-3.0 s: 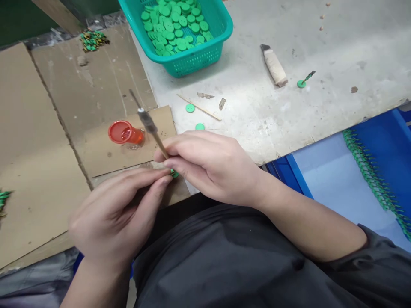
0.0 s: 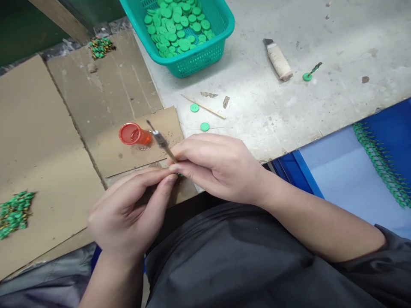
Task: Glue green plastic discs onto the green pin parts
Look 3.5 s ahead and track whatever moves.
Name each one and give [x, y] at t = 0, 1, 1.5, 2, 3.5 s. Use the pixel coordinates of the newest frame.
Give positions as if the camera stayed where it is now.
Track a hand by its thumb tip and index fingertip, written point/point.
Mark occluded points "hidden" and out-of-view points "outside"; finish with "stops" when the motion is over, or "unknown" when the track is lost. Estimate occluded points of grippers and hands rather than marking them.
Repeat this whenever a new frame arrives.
thin wooden glue brush: [167, 150] [174, 143] [169, 155] [187, 136] [288, 146]
green plastic disc: [180, 175] [182, 175] [183, 174] [183, 173] [238, 136]
green and gold pin part: hidden [180, 173] [180, 172] [180, 171] [233, 131]
left hand: [171, 176]/[175, 176] [173, 175]/[176, 173] [171, 175]/[176, 175] [172, 175]/[177, 173] [228, 135]/[219, 136]
right hand: [176, 162]/[163, 171] [175, 166]/[169, 173] [171, 173]/[164, 175] [181, 156]/[177, 168] [270, 153]/[267, 159]

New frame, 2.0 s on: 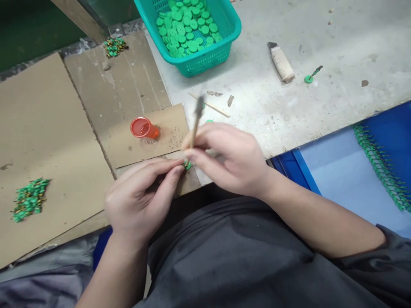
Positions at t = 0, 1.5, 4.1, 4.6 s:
thin wooden glue brush: [195, 128] [287, 142] [197, 27] outside
green plastic disc: [188, 165] [242, 131] hidden hidden
green and gold pin part: [186, 163] [237, 126] hidden hidden
left hand: [178, 166]/[182, 165] [232, 129]/[224, 131] unknown
right hand: [189, 146]/[185, 158] [270, 147]/[267, 154] [196, 41]/[182, 47] [184, 21]/[177, 38]

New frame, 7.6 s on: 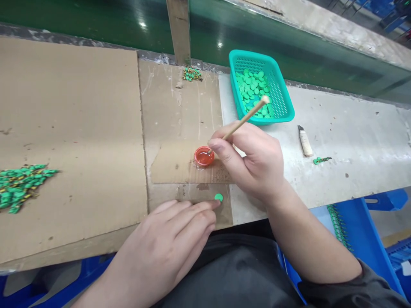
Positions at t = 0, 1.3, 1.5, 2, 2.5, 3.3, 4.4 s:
thin wooden glue brush: [236, 127] [288, 157] [285, 156] [278, 157] [287, 164] [271, 182] [288, 170]
left hand: [207, 223]/[213, 227] [203, 223]/[214, 220] [202, 223]/[212, 219] [201, 224]/[213, 219] [202, 221]/[213, 217] [209, 224]/[213, 220] [211, 221]/[216, 217]
right hand: [209, 140]/[215, 158] [253, 163]/[255, 170] [257, 158]/[255, 167] [254, 161]/[253, 164] [261, 168]/[265, 169] [231, 195]/[232, 199] [243, 173]/[244, 177]

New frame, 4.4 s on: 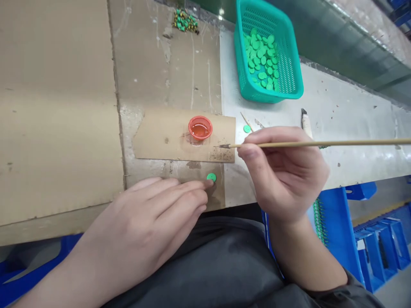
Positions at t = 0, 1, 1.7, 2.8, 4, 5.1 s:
thin wooden glue brush: [302, 144] [311, 114] [301, 149] [260, 179] [284, 164] [291, 162]
left hand: [200, 203]/[206, 199] [196, 205]/[204, 203] [194, 205]/[203, 201] [190, 206]/[203, 199] unknown
right hand: [242, 149]/[245, 150] [245, 126]/[239, 135] [247, 155]/[246, 160] [219, 178]/[228, 192] [268, 170]/[275, 126] [272, 168]/[290, 168]

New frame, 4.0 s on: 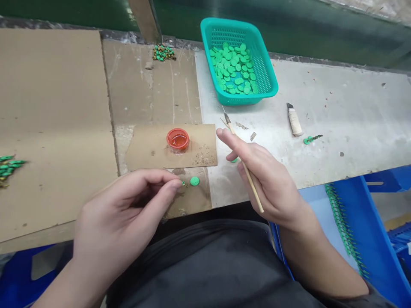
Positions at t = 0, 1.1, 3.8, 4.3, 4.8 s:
thin wooden glue brush: [243, 163] [257, 160] [194, 159] [204, 152] [198, 163]
right hand: [239, 169]/[217, 131] [242, 168]/[252, 165] [211, 181]/[203, 188] [216, 176]/[202, 174] [211, 186]/[197, 186]

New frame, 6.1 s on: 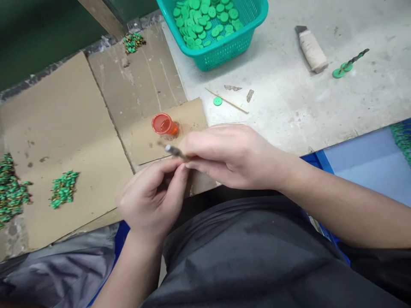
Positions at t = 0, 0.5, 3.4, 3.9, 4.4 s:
thin wooden glue brush: [178, 153] [261, 123] outside outside [194, 163]
left hand: [182, 163]/[184, 167] [164, 163]/[171, 168] unknown
right hand: [188, 165]/[187, 172] [235, 147]/[241, 150] [219, 7]/[210, 27] [204, 9]/[196, 10] [189, 165]/[187, 179]

